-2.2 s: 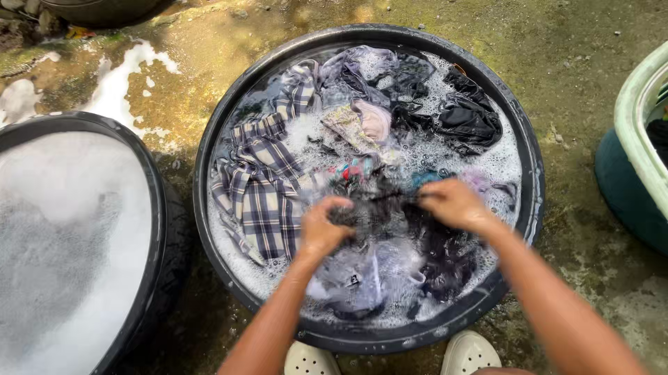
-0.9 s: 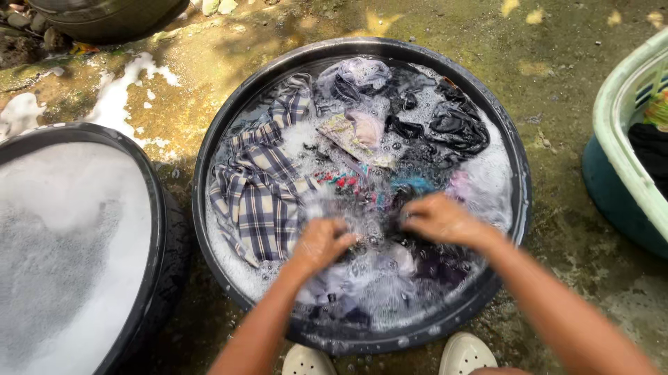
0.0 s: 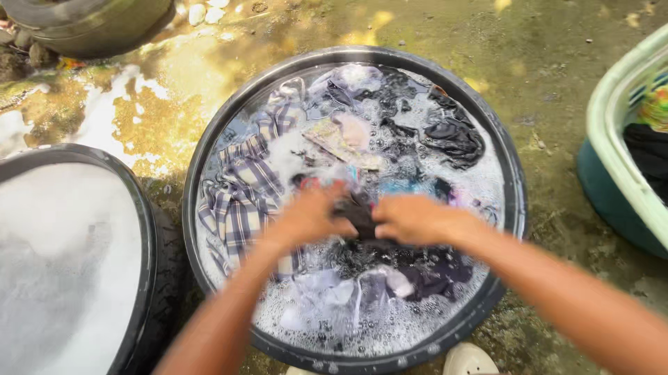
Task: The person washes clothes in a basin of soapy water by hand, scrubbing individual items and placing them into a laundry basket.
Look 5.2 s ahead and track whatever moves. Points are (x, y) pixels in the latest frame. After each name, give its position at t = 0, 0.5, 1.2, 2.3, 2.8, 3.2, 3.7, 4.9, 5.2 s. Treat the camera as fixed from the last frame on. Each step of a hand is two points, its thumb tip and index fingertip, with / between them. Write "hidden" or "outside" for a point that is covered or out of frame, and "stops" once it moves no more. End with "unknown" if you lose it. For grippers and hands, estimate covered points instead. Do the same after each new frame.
black garment: (358, 217) (353, 227) (383, 165) (368, 311) (374, 262) (624, 156) (624, 134) stops
dark purple garment: (436, 275) (436, 275) (436, 275) (436, 275) (436, 275) (436, 275) (374, 291) (351, 219) (356, 228)
left hand: (352, 234)/(350, 190) (353, 252)/(335, 204) (382, 182)/(362, 138) (373, 305)/(370, 285) (367, 217)/(363, 220) (444, 220)/(434, 196) (403, 266)/(383, 260) (320, 227)/(325, 225) (352, 267)/(342, 239)
right hand: (379, 236)/(380, 229) (364, 230)/(369, 228) (396, 170)/(364, 163) (338, 245)/(340, 250) (391, 233)/(365, 239) (657, 209)/(593, 165) (475, 241)/(460, 234) (382, 162)/(389, 159) (374, 261)/(371, 241)

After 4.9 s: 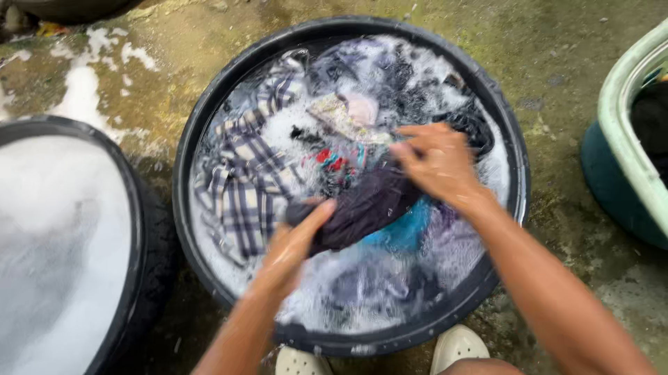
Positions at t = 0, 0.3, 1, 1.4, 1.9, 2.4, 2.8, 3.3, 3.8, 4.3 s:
dark purple garment: (360, 206) (360, 214) (383, 176) (340, 222) (372, 209) (364, 234) (365, 183) (374, 186) (354, 217) (357, 250)
left hand: (324, 212)/(328, 210) (353, 252)/(344, 223) (395, 153)/(380, 115) (338, 190)/(345, 188) (348, 208)/(347, 210) (358, 267)/(347, 236) (364, 209)/(343, 179) (370, 231)/(351, 187) (332, 195)/(331, 169) (421, 321)/(422, 317)
right hand: (392, 146)/(398, 142) (375, 246)/(373, 226) (406, 148)/(390, 149) (319, 256)/(331, 232) (401, 152)/(412, 148) (388, 237)/(388, 229) (403, 154)/(396, 146) (406, 153)/(392, 149) (381, 211)/(360, 180) (342, 265)/(346, 264)

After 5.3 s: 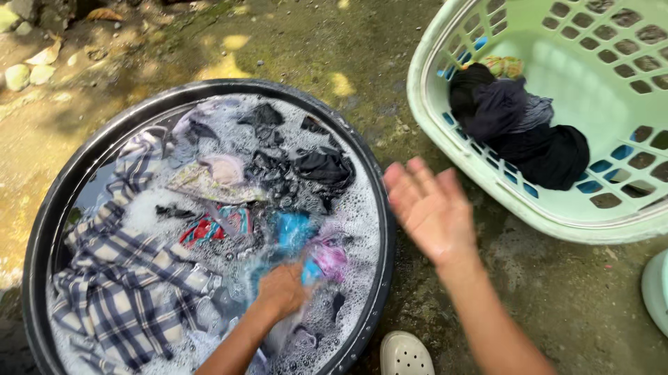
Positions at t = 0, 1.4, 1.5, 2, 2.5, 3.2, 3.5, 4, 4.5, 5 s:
turquoise garment: (292, 245) (224, 277) (239, 276) (264, 272) (234, 221) (286, 250) (296, 257) (226, 247) (213, 288) (256, 265)
left hand: (323, 283)/(306, 252) (220, 269)/(218, 254) (228, 292)/(198, 271) (303, 298)/(295, 290) (180, 274)/(187, 276) (269, 297)/(253, 279) (307, 302)/(299, 284) (242, 206)/(206, 169) (247, 243)/(249, 242) (280, 298)/(275, 283)
right hand: (458, 169)/(416, 163) (271, 187)/(282, 192) (298, 199)/(307, 198) (309, 286)/(304, 272) (378, 115)/(373, 97) (325, 256)/(318, 230) (330, 281)/(322, 265) (284, 176)/(268, 189) (216, 335)/(221, 306) (304, 289)/(304, 269)

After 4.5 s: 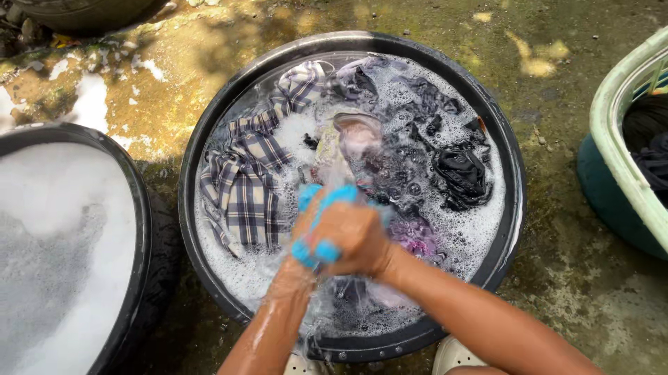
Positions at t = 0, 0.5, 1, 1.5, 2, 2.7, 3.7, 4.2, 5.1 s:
turquoise garment: (326, 221) (342, 223) (348, 211) (368, 110) (328, 226) (430, 175) (371, 220) (426, 213) (382, 244)
left hand: (341, 198)/(341, 198) (343, 260)/(341, 245) (327, 195)/(334, 194) (299, 89)/(307, 83) (365, 262)/(356, 247) (353, 205)/(345, 181) (313, 192)/(357, 179) (367, 197)/(355, 189) (424, 302)/(430, 299)
right hand: (307, 264)/(316, 241) (366, 260)/(370, 243) (373, 205)/(371, 205) (454, 149)/(456, 114) (382, 268)/(373, 260) (571, 63)/(528, 88) (342, 247)/(348, 228) (429, 189)/(420, 175) (375, 248)/(382, 245)

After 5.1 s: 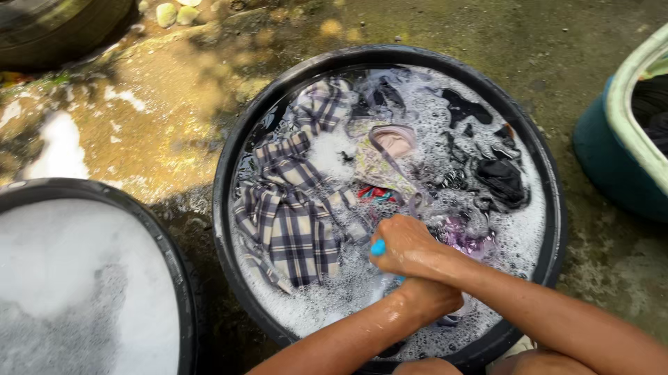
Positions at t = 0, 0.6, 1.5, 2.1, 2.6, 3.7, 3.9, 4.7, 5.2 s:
turquoise garment: (380, 249) (638, 115) outside hidden hidden hidden hidden hidden hidden
floral bra with pink lining: (386, 158) (386, 158) (386, 158) (386, 158) (357, 178) (374, 201) (367, 214) (429, 164) (370, 200)
navy blue bra: hidden hidden hidden hidden hidden hidden hidden (341, 226) (342, 250)
plaid shorts: (290, 208) (290, 208) (290, 208) (290, 208) (290, 208) (284, 242) (266, 197) (284, 195) (284, 195)
left hand: (437, 297)/(441, 293) (479, 209)/(466, 175) (330, 235)/(330, 209) (357, 263)/(340, 185) (346, 257)/(335, 226) (285, 186)/(264, 134) (346, 226)/(307, 196) (326, 246)/(324, 213) (337, 261)/(331, 245)
right hand: (378, 255)/(383, 251) (665, 162)/(587, 135) (429, 223)/(422, 216) (388, 210)/(372, 168) (368, 241)/(367, 218) (400, 228)/(394, 168) (368, 225)/(376, 187) (459, 179)/(447, 148) (381, 218)/(375, 194)

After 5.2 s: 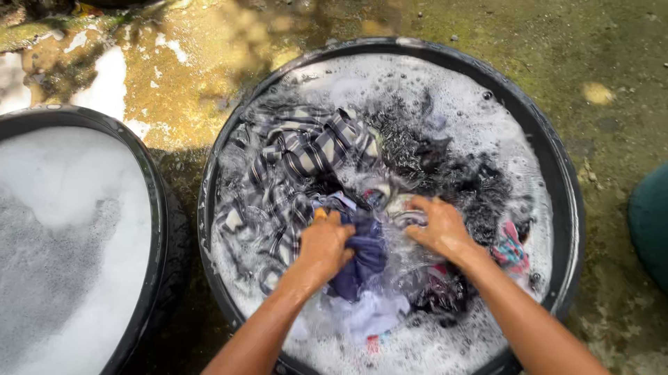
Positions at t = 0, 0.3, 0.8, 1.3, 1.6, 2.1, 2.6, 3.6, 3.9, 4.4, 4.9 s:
floral bra with pink lining: (402, 208) (418, 199) (471, 168) (434, 220) (419, 196) (399, 164) (468, 122) (416, 202) (396, 231) (397, 180) (379, 209)
navy blue bra: (357, 248) (354, 244) (345, 230) (426, 170) (377, 227) (390, 193) (464, 191) (438, 184) (605, 130) (409, 124) (397, 111)
magenta garment: hidden hidden (459, 298) (459, 298) (459, 298) (459, 298) (459, 298) (459, 298) (459, 298) (451, 267) outside
left hand: (349, 257)/(348, 240) (359, 279)/(354, 271) (351, 213)/(335, 223) (475, 185)/(449, 175) (370, 263)/(366, 236) (354, 206)/(358, 184) (413, 195)/(434, 127) (380, 283)/(321, 178) (430, 282)/(356, 183) (425, 247)/(419, 245) (345, 212)/(322, 186)
right hand: (409, 230)/(411, 203) (395, 231)/(394, 210) (489, 193)/(499, 161) (425, 180)/(428, 160) (380, 234)/(387, 216) (404, 210)/(413, 203) (508, 219)/(494, 189) (454, 188)/(441, 160) unknown

